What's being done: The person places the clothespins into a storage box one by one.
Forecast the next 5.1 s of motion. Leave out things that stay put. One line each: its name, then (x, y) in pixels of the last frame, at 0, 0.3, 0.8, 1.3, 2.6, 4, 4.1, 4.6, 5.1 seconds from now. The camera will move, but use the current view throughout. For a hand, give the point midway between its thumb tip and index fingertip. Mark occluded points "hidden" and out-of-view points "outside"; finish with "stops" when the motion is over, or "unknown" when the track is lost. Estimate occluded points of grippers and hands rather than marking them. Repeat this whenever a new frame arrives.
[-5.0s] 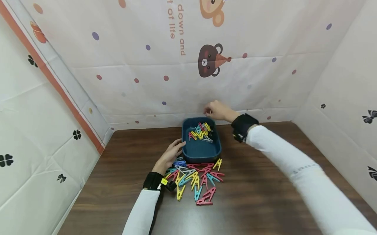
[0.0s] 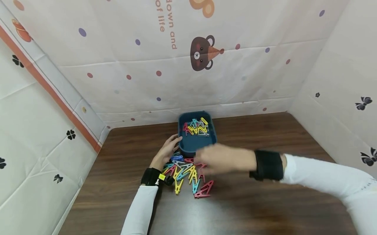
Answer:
red clothespin: (202, 195) (200, 198) (201, 194) (189, 106) hidden (186, 127) stops
red clothespin: (207, 187) (207, 187) (207, 187) (207, 187) (207, 187) (189, 111) (191, 110) (196, 127) (195, 129)
right hand: (198, 170) (204, 205) (205, 197) (191, 109) (186, 145) (189, 119) (190, 114) (198, 129) (206, 143)

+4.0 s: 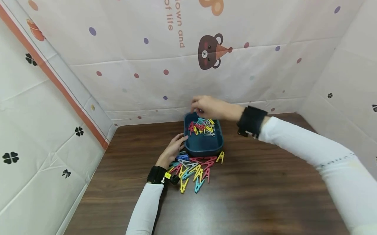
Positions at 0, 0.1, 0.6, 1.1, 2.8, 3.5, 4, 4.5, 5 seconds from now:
red clothespin: (196, 110) (198, 109) (202, 126) (202, 128) hidden hidden hidden hidden hidden
yellow clothespin: (221, 157) (221, 157) (221, 157) (221, 157) hidden (205, 123) (205, 123) (205, 123) hidden
red clothespin: (206, 174) (206, 174) (206, 174) (206, 174) (206, 174) (206, 174) (220, 180) (211, 149) (203, 125)
right hand: (196, 118) (197, 113) (204, 128) (213, 143) unknown

